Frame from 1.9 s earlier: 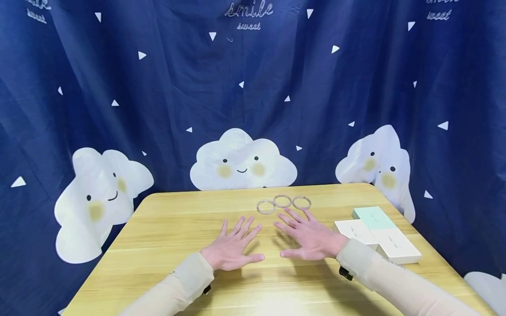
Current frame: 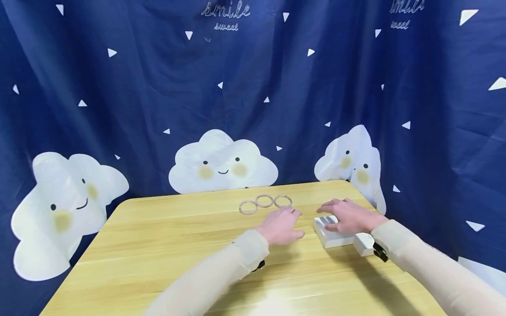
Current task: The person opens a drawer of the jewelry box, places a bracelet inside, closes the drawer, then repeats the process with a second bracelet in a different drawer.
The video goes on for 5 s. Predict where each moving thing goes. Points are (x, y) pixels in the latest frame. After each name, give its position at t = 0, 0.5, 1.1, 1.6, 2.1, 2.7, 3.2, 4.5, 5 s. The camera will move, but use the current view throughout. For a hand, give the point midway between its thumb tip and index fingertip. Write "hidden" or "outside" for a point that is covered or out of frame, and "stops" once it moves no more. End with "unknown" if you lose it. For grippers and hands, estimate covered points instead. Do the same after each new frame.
white jewelry box: (332, 233) (332, 233) (332, 233) (334, 230) (333, 230) (321, 228) (306, 228) (269, 232) (256, 234)
left hand: (301, 224) (315, 226) (324, 230) (325, 232) (323, 231) (311, 228) (296, 229) (259, 234) (247, 238)
right hand: (321, 221) (327, 225) (332, 230) (335, 230) (334, 230) (323, 227) (307, 227) (271, 229) (258, 231)

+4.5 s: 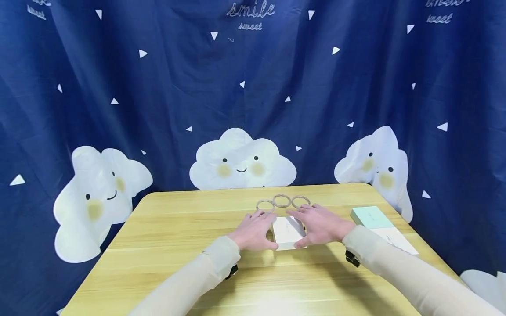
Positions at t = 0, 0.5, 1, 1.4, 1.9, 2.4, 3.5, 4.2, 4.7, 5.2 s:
white jewelry box: (288, 233) (275, 234) (265, 236) (259, 237) (254, 237) stops
left hand: (278, 234) (265, 237) (254, 236) (247, 236) (243, 236) (240, 236) (251, 222) stops
right hand: (289, 229) (276, 230) (265, 232) (259, 232) (254, 233) (254, 234) (260, 234) (266, 234) stops

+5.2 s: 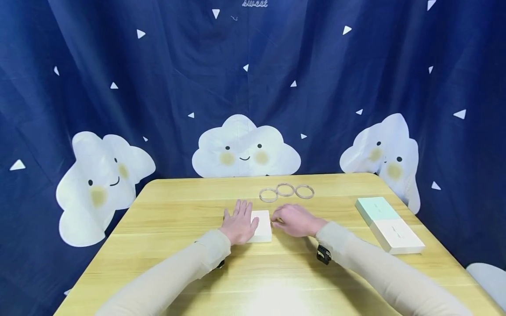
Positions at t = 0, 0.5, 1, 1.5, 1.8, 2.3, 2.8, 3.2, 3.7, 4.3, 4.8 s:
right hand: (271, 227) (270, 226) (271, 226) (274, 227) (275, 227) (277, 227) (280, 226) (284, 226) (287, 226) (293, 225) (294, 225)

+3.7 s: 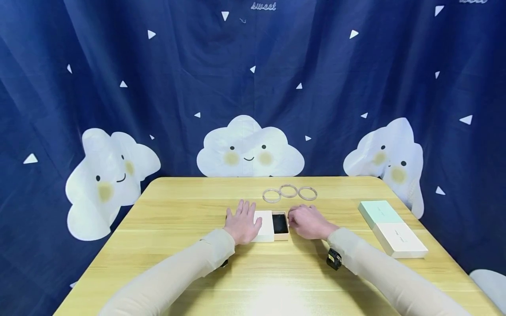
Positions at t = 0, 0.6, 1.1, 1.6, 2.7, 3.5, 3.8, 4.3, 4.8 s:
right hand: (291, 227) (296, 226) (297, 226) (297, 227) (281, 203) (268, 197) stops

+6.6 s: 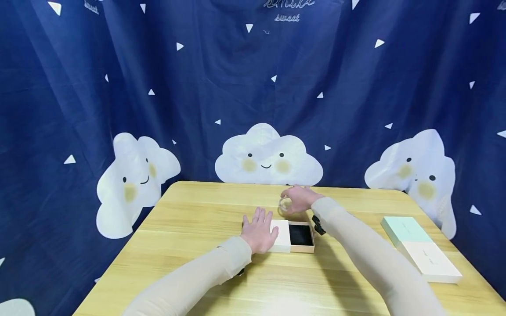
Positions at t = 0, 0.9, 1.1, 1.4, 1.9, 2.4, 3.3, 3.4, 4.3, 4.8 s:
pale translucent bracelet: (287, 205) (293, 208) (296, 210) (299, 212) (302, 218) (303, 225) (300, 231) stops
right hand: (282, 207) (289, 210) (292, 213) (296, 217) (300, 223) (301, 227) (298, 233) (297, 233) (292, 233) (291, 233)

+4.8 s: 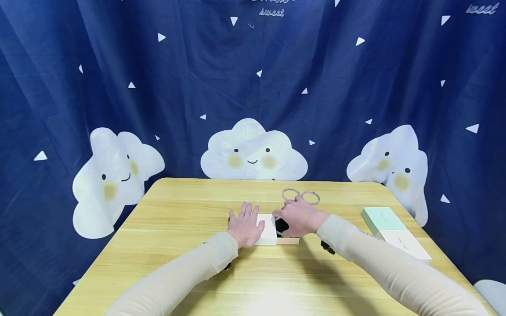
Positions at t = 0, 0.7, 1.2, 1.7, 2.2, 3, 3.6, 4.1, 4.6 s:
right hand: (277, 227) (278, 227) (281, 227) (286, 229) (291, 230) stops

